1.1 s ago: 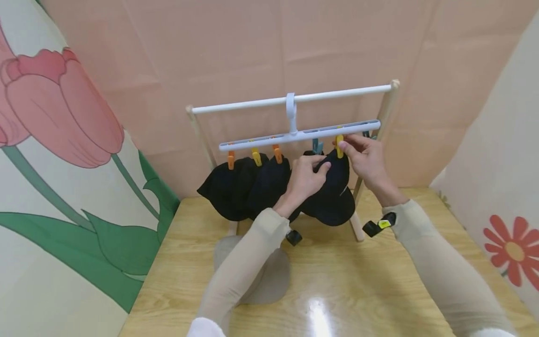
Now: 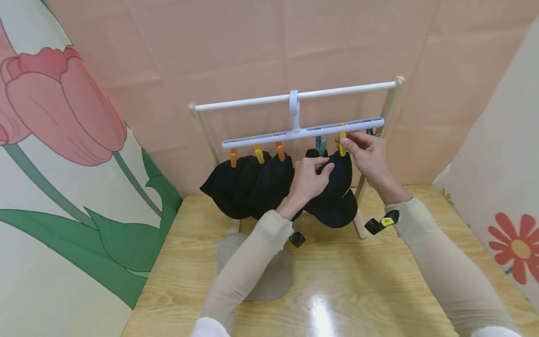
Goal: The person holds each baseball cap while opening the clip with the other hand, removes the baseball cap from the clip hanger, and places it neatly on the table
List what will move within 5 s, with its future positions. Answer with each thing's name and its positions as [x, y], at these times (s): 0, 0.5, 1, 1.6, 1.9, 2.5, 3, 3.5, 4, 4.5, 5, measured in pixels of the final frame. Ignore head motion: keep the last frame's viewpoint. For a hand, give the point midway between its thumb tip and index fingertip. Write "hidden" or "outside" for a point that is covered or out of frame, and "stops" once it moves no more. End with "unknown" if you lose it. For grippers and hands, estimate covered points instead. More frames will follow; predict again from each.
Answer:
navy baseball cap with white logo: [334, 193] [333, 196] [335, 200] [341, 201] [342, 203] [348, 208] [352, 213] [354, 216] [356, 218] [358, 221] [354, 227]
left hand: [343, 161] [344, 164] [345, 168] [347, 172] [348, 174] [354, 180] [357, 183] [361, 186] [362, 187] [359, 195] [351, 203]
right hand: [351, 134] [351, 134] [352, 137] [359, 143] [365, 149] [380, 175] [386, 201] [388, 219] stops

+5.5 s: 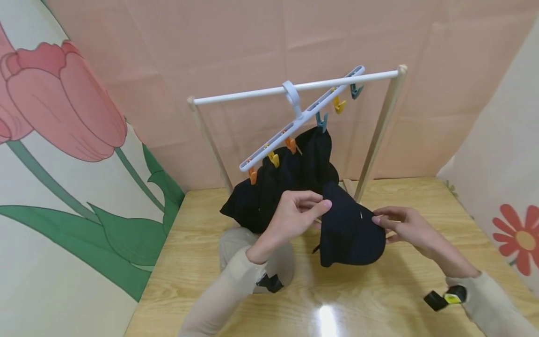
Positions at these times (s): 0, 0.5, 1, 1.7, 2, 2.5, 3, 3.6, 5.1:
navy baseball cap with white logo: [349, 228] [335, 235] [326, 239] [315, 244] [311, 246] [302, 249] [294, 251] [287, 252] [272, 257]
left hand: [340, 206] [322, 215] [313, 218] [298, 227] [293, 229] [286, 233] [277, 235] [269, 238] [252, 245]
right hand: [383, 217] [370, 222] [362, 224] [353, 227] [349, 229] [340, 234] [332, 237] [327, 238] [313, 242]

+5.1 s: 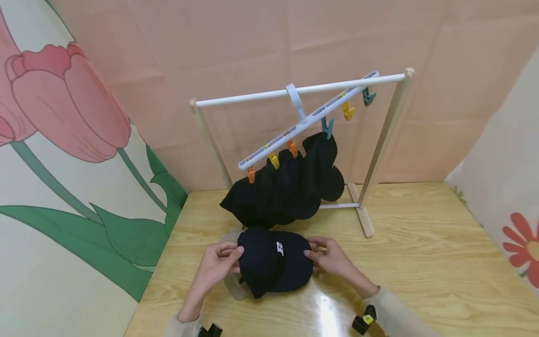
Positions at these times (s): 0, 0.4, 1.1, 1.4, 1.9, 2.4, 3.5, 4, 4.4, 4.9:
left hand: [253, 249] [246, 250] [245, 253] [247, 254] [248, 254] [248, 253] [260, 233] [276, 223] [290, 211] [299, 189]
right hand: [315, 247] [312, 247] [311, 249] [311, 250] [312, 254] [315, 252] [331, 224] [342, 208] [345, 190] [348, 167]

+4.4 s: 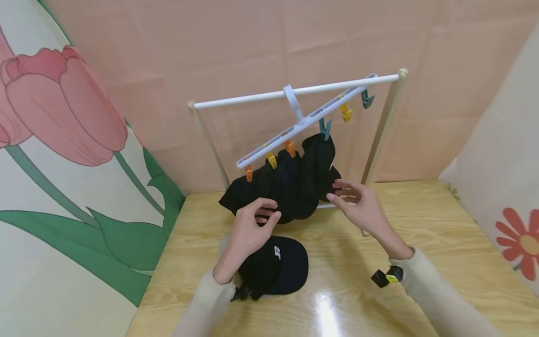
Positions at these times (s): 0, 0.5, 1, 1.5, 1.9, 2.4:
left hand: [289, 210] [298, 189] [308, 173] [313, 161] [320, 157] [323, 151]
right hand: [342, 189] [345, 166] [344, 143] [341, 129] [338, 123] [334, 119]

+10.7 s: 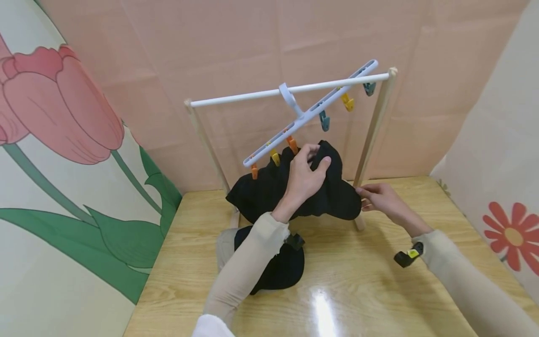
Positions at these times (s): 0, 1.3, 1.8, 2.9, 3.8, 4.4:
black baseball cap with white logo: [331, 186] [335, 198] [338, 206] [325, 227] [307, 237] [295, 241]
left hand: [335, 154] [326, 167] [326, 174] [310, 199] [289, 210] [276, 218]
right hand: [366, 191] [377, 196] [382, 201] [372, 218] [358, 224] [346, 228]

